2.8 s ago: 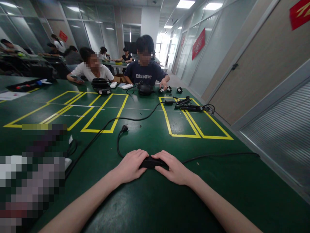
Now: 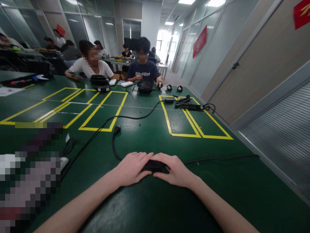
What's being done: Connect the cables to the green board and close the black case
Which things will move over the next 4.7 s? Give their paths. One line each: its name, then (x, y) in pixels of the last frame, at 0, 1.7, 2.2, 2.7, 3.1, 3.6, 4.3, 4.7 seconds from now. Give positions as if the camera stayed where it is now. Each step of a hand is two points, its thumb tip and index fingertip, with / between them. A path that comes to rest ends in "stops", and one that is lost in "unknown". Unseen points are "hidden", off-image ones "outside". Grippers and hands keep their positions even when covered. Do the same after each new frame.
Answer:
green circuit board: hidden hidden hidden (220, 135) (213, 133) stops
black case lid: (154, 165) (211, 132) (212, 130) stops
black case base: (154, 170) (210, 135) (209, 135) (208, 134) stops
black power cord with plug: (113, 143) (198, 117) stops
long black cable: (221, 159) (258, 163) (260, 162) stops
left hand: (151, 172)/(154, 155) (149, 170)/(151, 165) stops
right hand: (154, 174)/(149, 160) (205, 134)/(211, 132) unknown

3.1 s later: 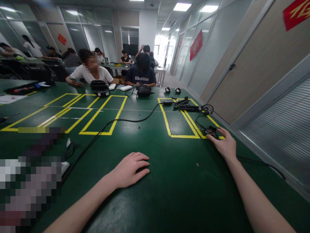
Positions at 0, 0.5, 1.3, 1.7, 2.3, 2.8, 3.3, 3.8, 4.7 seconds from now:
green circuit board: (212, 133) (213, 136) (213, 134) (213, 135) (164, 152) (147, 172) (148, 170) (149, 170) (149, 167)
black case lid: (213, 129) (213, 129) (213, 129) (213, 130) (169, 145) (148, 156) (148, 156) (146, 155) (149, 155)
black case base: (206, 133) (205, 134) (205, 134) (205, 134) (158, 156) (139, 172) (147, 177) stops
black power cord with plug: (196, 120) (196, 120) (196, 120) (196, 120) (164, 129) (120, 141) stops
long black cable: (262, 162) (262, 162) (261, 162) (263, 164) (223, 155) (216, 155) stops
left hand: (149, 170)/(151, 168) (148, 171)/(151, 168) (148, 172)/(151, 168) (148, 172)/(151, 168) (148, 170)/(153, 162) (149, 180)/(151, 162) (147, 178)/(150, 165) (148, 178)/(151, 164) (146, 171)/(149, 161)
right hand: (207, 134)/(215, 128) (205, 135)/(209, 136) (208, 135)/(215, 132) (208, 136)/(210, 132) (164, 156)/(160, 148) (149, 179)/(143, 165) (154, 174)/(157, 174) (152, 174)/(150, 167) (151, 175)/(151, 168)

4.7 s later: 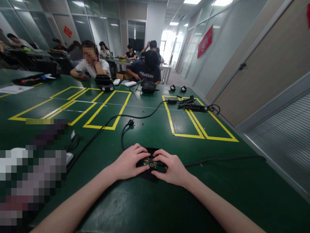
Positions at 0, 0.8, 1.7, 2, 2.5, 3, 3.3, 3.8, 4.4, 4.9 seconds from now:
black case base: (150, 175) (150, 175) (150, 175) (152, 166) stops
left hand: (148, 167)/(151, 158) (143, 156)/(141, 158) (140, 163)/(142, 164) (140, 160)/(142, 159) (139, 162)/(140, 162) (140, 160)/(140, 163) (141, 159)/(139, 164) (143, 157)/(143, 156) (145, 156)/(147, 158) (142, 156)/(139, 157)
right hand: (153, 172)/(153, 164) (161, 156)/(162, 158) (161, 161)/(161, 165) (163, 158)/(160, 161) (163, 160)/(159, 160) (162, 163)/(159, 164) (161, 162)/(160, 166) (162, 153)/(157, 150) (159, 155)/(157, 147) (158, 158)/(157, 153)

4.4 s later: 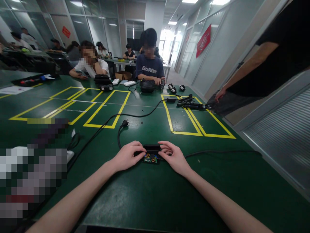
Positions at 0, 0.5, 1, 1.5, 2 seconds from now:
black case lid: (152, 148) (152, 150) (152, 154) (151, 155) (150, 157)
left hand: (144, 153)/(147, 155) (142, 154)/(139, 154) (140, 153)/(142, 152) (143, 163)/(146, 154) (143, 165)/(145, 156)
right hand: (158, 153)/(156, 144) (157, 155)/(156, 151) (159, 156)/(153, 152) (161, 159)/(152, 154) (157, 163)/(151, 155)

